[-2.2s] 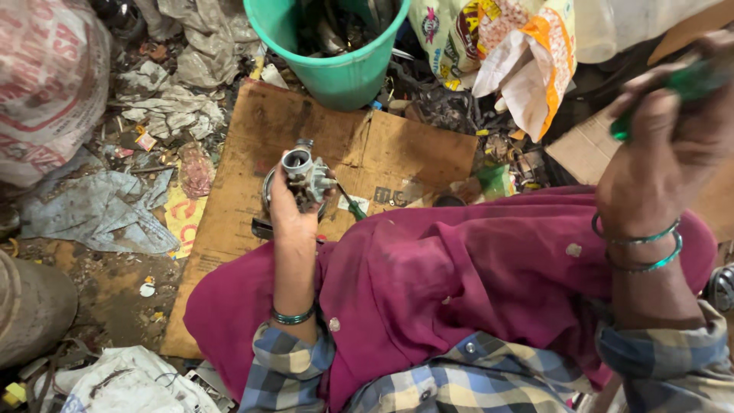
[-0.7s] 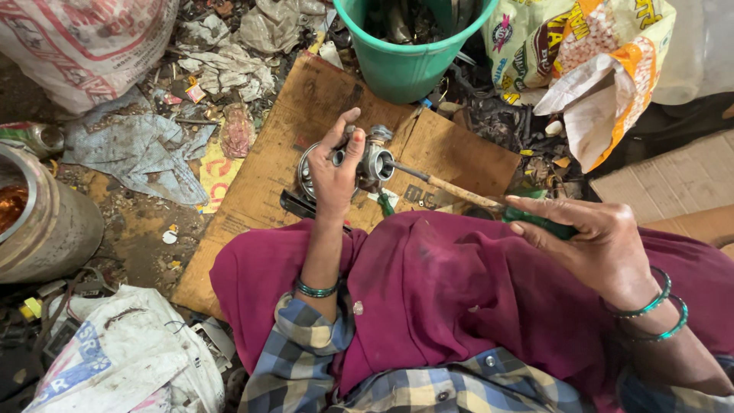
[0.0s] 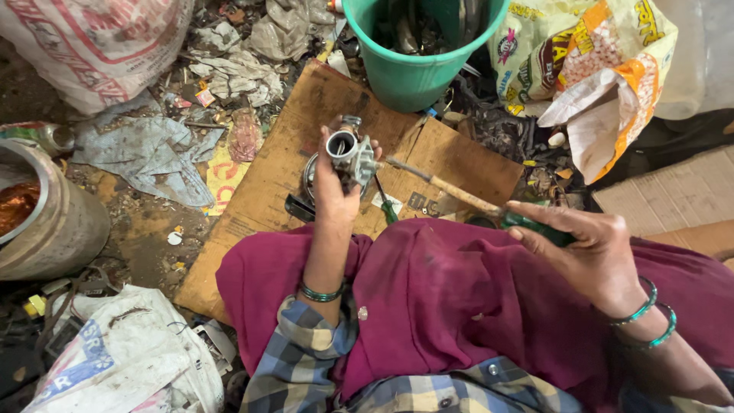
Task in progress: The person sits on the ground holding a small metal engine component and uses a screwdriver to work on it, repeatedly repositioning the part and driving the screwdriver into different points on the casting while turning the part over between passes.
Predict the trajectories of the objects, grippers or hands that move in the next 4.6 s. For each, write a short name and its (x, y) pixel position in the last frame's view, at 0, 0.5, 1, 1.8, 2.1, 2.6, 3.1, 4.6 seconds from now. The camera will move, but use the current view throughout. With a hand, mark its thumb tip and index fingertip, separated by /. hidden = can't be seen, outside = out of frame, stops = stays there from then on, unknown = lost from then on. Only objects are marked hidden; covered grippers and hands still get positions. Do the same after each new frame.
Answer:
small metal carburetor: (350, 155) (361, 145) (366, 145) (372, 146) (358, 140) (355, 136) (365, 137) (357, 142)
long green-handled screwdriver: (479, 203) (458, 210) (458, 204) (478, 183) (472, 191) (468, 196) (460, 200) (455, 186)
left hand: (320, 132)/(349, 127) (334, 137)/(347, 132) (341, 135)/(346, 131) (353, 139)/(363, 129) (354, 136)/(348, 132) (359, 138)/(347, 130) (380, 143)/(354, 128) (381, 149)/(335, 125)
right hand: (518, 236)/(517, 204) (491, 241)/(489, 210) (489, 234)/(488, 204) (518, 210)/(514, 187) (510, 218)/(508, 193) (499, 222)/(499, 197) (487, 224)/(486, 200) (481, 213)/(505, 201)

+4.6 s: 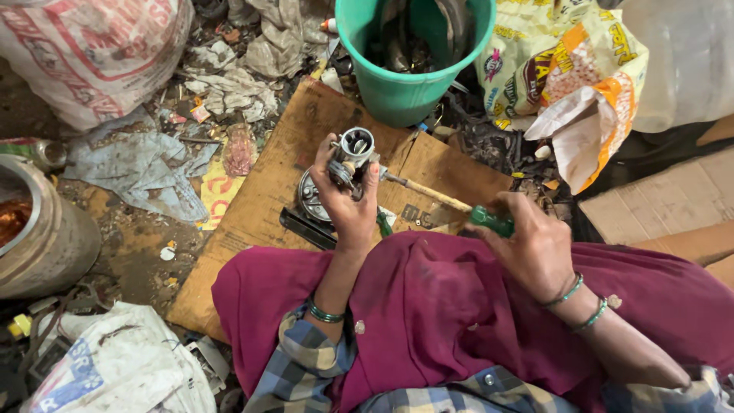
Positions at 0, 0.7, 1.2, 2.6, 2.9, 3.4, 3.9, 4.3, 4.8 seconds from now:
long green-handled screwdriver: (448, 201) (446, 207) (444, 208) (448, 203) (442, 213) (447, 207) (439, 213) (445, 220) (439, 219)
right hand: (474, 226)/(497, 214) (473, 230)/(487, 219) (469, 232)/(485, 217) (474, 228)/(489, 218) (469, 233)/(478, 238) (474, 234)/(484, 213) (473, 247)/(471, 218) (490, 221)/(463, 220) (462, 256)/(465, 222)

